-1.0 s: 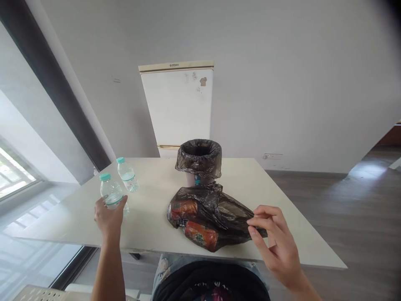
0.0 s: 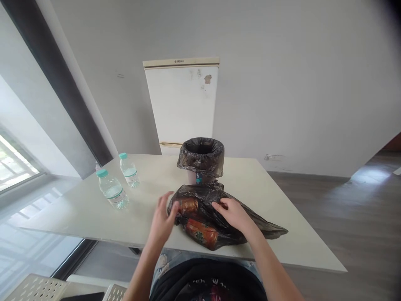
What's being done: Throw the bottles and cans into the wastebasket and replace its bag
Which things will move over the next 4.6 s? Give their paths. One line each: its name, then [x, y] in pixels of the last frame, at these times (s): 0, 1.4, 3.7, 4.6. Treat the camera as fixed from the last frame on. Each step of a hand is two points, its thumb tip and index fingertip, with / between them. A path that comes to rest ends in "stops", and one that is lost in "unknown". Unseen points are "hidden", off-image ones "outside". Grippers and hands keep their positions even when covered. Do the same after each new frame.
orange soda can: [186, 206] [200, 207] [156, 175] [156, 175]
loose black plastic trash bag: [216, 219] [220, 225] [214, 219] [208, 216]
left hand: [173, 201]/[172, 193] [176, 201]/[180, 202] [159, 177]/[148, 173] [188, 237]/[198, 218]
right hand: [214, 204]/[220, 211] [203, 209]/[202, 203] [238, 224]/[234, 224] [210, 251]/[206, 255]

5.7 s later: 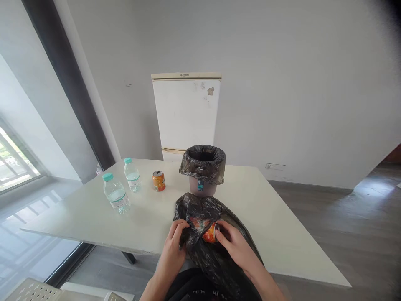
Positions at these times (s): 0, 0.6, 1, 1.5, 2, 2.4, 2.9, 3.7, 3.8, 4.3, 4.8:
orange soda can: [207, 232] [227, 214] [242, 214] [210, 241] [143, 202] [145, 198] stops
loose black plastic trash bag: [217, 250] [219, 249] [210, 240] [210, 240] [210, 240] [210, 240] [216, 244] [228, 238] [238, 243] [204, 246] [219, 227]
left hand: [180, 247]/[190, 230] [182, 242]/[188, 230] [186, 248]/[188, 220] [205, 252]/[201, 226] [151, 206]/[139, 200] [152, 203]/[141, 196] [177, 223]/[173, 212] [176, 213]/[179, 207] [200, 242]/[198, 227] [163, 209]/[164, 206] [172, 217]/[173, 214]
right hand: [215, 228]/[211, 225] [237, 220]/[237, 207] [254, 217]/[252, 201] [206, 267]/[209, 221] [229, 245]/[226, 222] [233, 241]/[229, 228] [238, 228]/[240, 236] [256, 199]/[254, 200] [257, 195]/[254, 195] [230, 222]/[227, 227] [253, 200]/[246, 198]

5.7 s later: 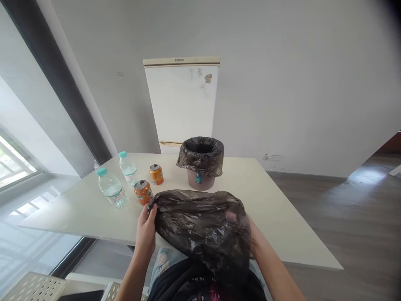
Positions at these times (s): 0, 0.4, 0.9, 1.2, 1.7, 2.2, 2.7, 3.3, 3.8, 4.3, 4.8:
loose black plastic trash bag: [206, 227] [210, 227] [203, 232] [200, 232] [206, 228] [200, 223] [199, 217] [204, 222] [205, 223] [207, 222] [201, 219]
left hand: [156, 203]/[157, 200] [152, 201]/[160, 203] [154, 205]/[155, 204] [151, 205]/[152, 202] [158, 207]/[154, 201] [183, 256]/[187, 231] [164, 236]/[177, 235] [168, 199]/[170, 195] [166, 199]/[167, 200] [186, 207]/[184, 191] [197, 226]/[198, 205]
right hand: [223, 208]/[220, 207] [238, 219]/[233, 211] [252, 210]/[252, 207] unknown

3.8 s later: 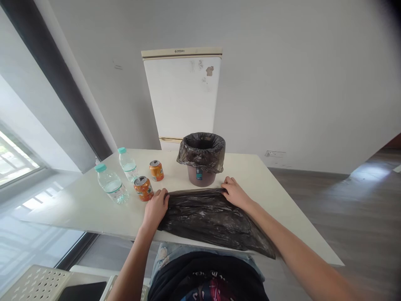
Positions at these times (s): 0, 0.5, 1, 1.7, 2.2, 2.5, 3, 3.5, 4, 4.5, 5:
loose black plastic trash bag: [206, 219] [207, 218] [202, 215] [201, 218] [203, 207] [207, 205] [204, 200] [217, 198] [208, 201] [198, 204] [200, 205]
left hand: [166, 195]/[167, 196] [186, 203]/[184, 188] [197, 223]/[198, 202] [160, 239]/[175, 233] [165, 204]/[166, 207] [167, 199]/[169, 199] [166, 200]/[173, 193] [179, 209]/[182, 200] [173, 214]/[177, 209] [169, 212]/[170, 212] [168, 209]/[170, 208]
right hand: [223, 191]/[221, 192] [222, 197]/[221, 187] [211, 243]/[203, 210] [237, 242]/[226, 241] [237, 208]/[236, 206] [230, 189]/[234, 191] [233, 193]/[231, 185] [183, 210]/[178, 196] [175, 214]/[175, 201] [198, 210]/[192, 198] [221, 208]/[218, 197]

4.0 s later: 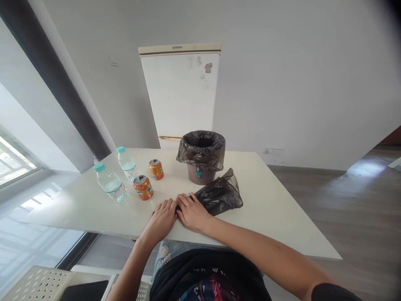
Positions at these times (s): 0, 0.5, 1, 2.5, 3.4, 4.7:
loose black plastic trash bag: [208, 199] [199, 202] [200, 202] [194, 201] [212, 204] [216, 205]
left hand: [174, 212]/[178, 207] [170, 211]/[171, 211] [169, 208]/[171, 207] [225, 224]/[223, 199] [197, 214]/[195, 196] [196, 212]/[194, 194]
right hand: [176, 212]/[175, 200] [198, 208]/[192, 196] [221, 206]/[218, 194] [227, 205]/[226, 205] [246, 205]/[245, 204] [244, 208]/[244, 196]

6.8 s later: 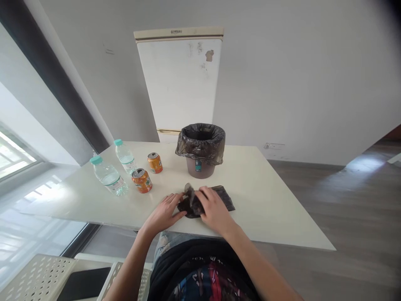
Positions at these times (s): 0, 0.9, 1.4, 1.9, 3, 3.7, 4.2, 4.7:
loose black plastic trash bag: [202, 201] [199, 205] [200, 204] [196, 203] [195, 203] [196, 203] [195, 203] [193, 203]
left hand: [184, 211]/[187, 195] [184, 212]/[185, 202] [196, 209]/[197, 190] [180, 209]/[189, 193] [193, 205]/[193, 191] [194, 206]/[197, 192] [193, 206]/[194, 190] [184, 208]/[186, 192]
right hand: [204, 208]/[195, 195] [198, 220]/[194, 201] [202, 217]/[201, 190] [203, 217]/[204, 187] [199, 208]/[196, 192] [199, 208]/[197, 192] unknown

